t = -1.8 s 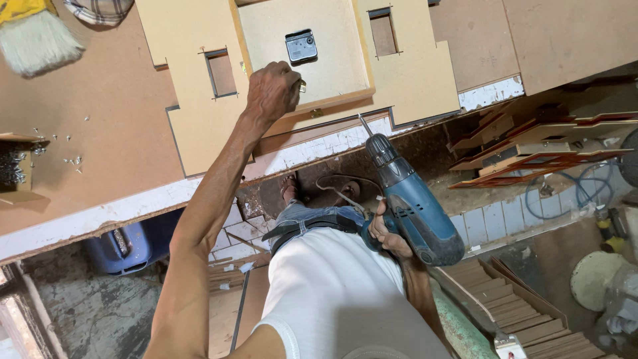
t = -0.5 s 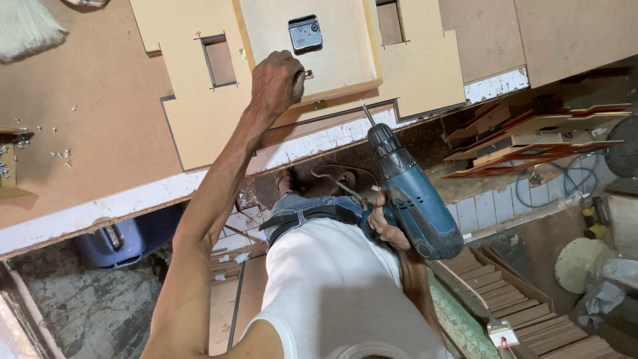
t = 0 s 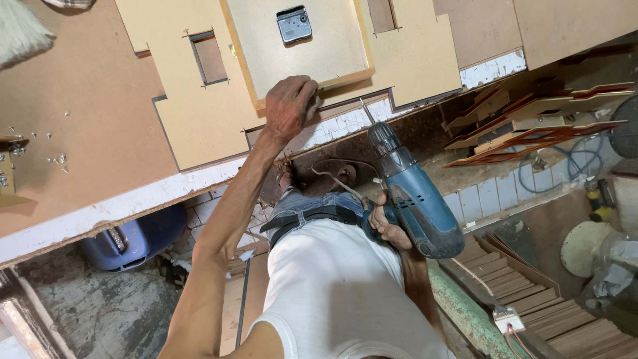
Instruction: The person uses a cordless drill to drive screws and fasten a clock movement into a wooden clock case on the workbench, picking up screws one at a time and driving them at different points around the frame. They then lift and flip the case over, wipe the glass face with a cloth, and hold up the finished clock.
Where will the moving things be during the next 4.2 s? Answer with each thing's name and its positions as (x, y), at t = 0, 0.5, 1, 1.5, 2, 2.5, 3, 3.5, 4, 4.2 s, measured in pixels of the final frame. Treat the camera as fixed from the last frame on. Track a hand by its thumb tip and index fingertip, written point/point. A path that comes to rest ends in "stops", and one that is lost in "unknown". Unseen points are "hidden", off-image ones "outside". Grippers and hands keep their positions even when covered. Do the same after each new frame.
blue power drill: (414, 197) (420, 197) (420, 196) (426, 193) (433, 204) (396, 206) (343, 192) (338, 185) (331, 191) (333, 194)
left hand: (320, 95)/(313, 88) (314, 97)/(311, 85) (316, 100)/(313, 87) (323, 94)/(320, 84) (323, 100)/(320, 89) (320, 102)/(318, 91) (305, 97)/(306, 88) (308, 100)/(309, 90) (315, 100)/(313, 96) (316, 100)/(316, 96)
right hand: (378, 230)/(381, 198) (386, 230)/(387, 197) (385, 229)/(385, 195) (397, 230)/(390, 198) (405, 234)/(403, 208) (382, 217)/(371, 204) (337, 194)/(327, 184) (328, 188)/(320, 178) (323, 197)/(317, 188) (323, 200)/(318, 192)

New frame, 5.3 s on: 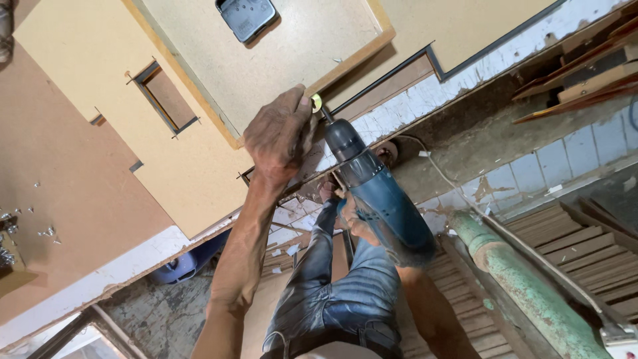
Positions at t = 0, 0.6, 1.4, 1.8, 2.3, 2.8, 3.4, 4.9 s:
blue power drill: (383, 199) (448, 230) (494, 275) (490, 305) (461, 332) (454, 336) (455, 324) (373, 205)
small silver screw: (338, 61) (338, 61) hidden hidden (353, 167) (340, 192) (341, 194) (310, 100)
left hand: (314, 105)/(312, 102) (325, 93)/(314, 87) (327, 34)/(340, 21) (339, 67)/(340, 51) (333, 159)/(348, 149) (333, 182)/(346, 174) (334, 185)/(349, 179) (317, 120)/(288, 81)
right hand: (363, 211)/(360, 200) (412, 257)/(414, 225) (442, 290)/(458, 259) (434, 322)/(451, 284) (401, 355)/(413, 311) (397, 356)/(411, 319) (397, 342)/(403, 307) (341, 232)/(345, 202)

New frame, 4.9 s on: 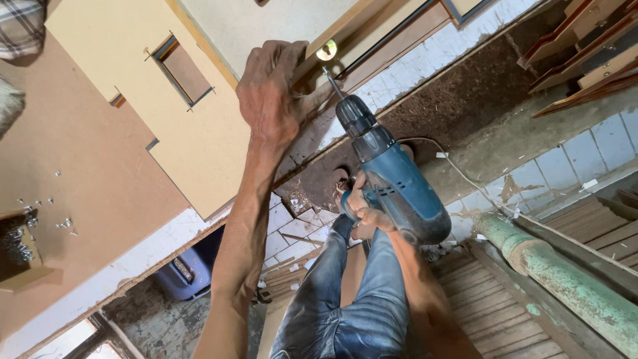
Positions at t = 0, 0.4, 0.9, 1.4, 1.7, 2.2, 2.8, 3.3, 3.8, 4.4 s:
blue power drill: (397, 179) (405, 176) (404, 169) (405, 168) (407, 169) (398, 169) (396, 167) (504, 134) outside outside
wooden clock case with movement: (254, 15) (254, 15) (254, 15) (254, 15) (254, 15) (254, 15) (254, 15) (254, 15) (254, 15) outside
small silver screw: (325, 69) (334, 60) (339, 54) (340, 56) (336, 61) hidden hidden hidden hidden hidden
left hand: (333, 87)/(302, 44) (331, 75)/(303, 40) (333, 69)/(311, 46) (332, 66)/(308, 39) (316, 71)/(309, 49) (313, 69)/(308, 48) (316, 69)/(310, 49) (317, 64)/(312, 43) (302, 76)/(294, 57) (207, 87)/(137, 93)
right hand: (364, 212)/(366, 179) (361, 207)/(364, 177) (362, 204)/(364, 173) (362, 202)/(364, 175) (367, 199)/(370, 179) (375, 189)/(374, 173) (383, 178)/(377, 164) (469, 147)/(467, 136) outside outside

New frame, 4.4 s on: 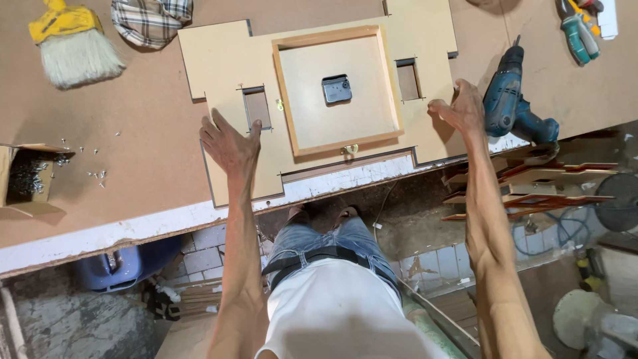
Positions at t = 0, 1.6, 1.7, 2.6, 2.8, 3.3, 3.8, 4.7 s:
wooden clock case with movement: (336, 93) outside outside (527, 298) (531, 291) (529, 272) (527, 272) (514, 227)
right hand: (428, 105)/(456, 79) outside outside (539, 305)/(536, 299) (539, 287)/(535, 283) (553, 291)/(538, 276) (542, 273)/(531, 262) (545, 236)/(539, 230)

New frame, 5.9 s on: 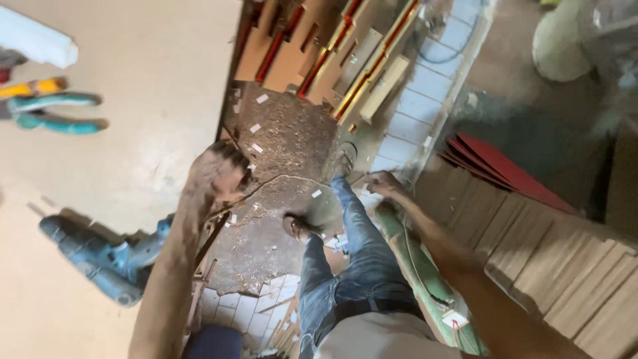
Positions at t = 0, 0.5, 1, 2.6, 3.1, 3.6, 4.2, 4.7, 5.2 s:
left hand: (243, 182)/(235, 169) (287, 258)/(277, 253) outside outside outside outside outside unknown
right hand: (352, 184)/(352, 181) (323, 216)/(320, 206) (37, 275)/(9, 274) outside outside outside outside outside outside

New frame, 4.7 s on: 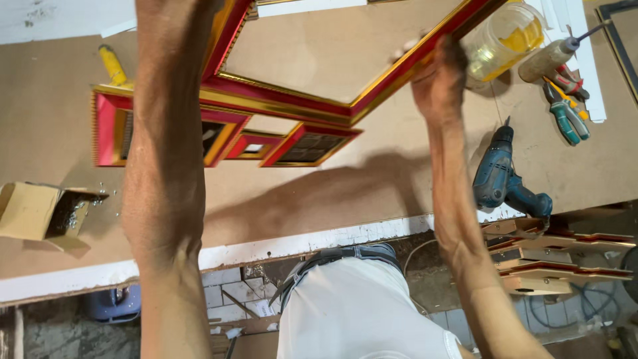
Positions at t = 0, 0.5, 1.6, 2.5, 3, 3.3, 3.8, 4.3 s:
red and gold clock frame with glass: (294, 60) (265, 76) (326, 173) (322, 165) (317, 164) stops
plaid cloth: (192, 60) (192, 60) hidden (195, 80) (328, 111) (416, 143) (352, 159) (330, 155)
right hand: (442, 45)/(426, 42) (611, 80)/(592, 61) (332, 231)/(320, 220) (352, 216)/(347, 199) (361, 137)/(360, 109) (425, 150)/(421, 135) (336, 182)/(350, 150) (311, 184)/(312, 157)

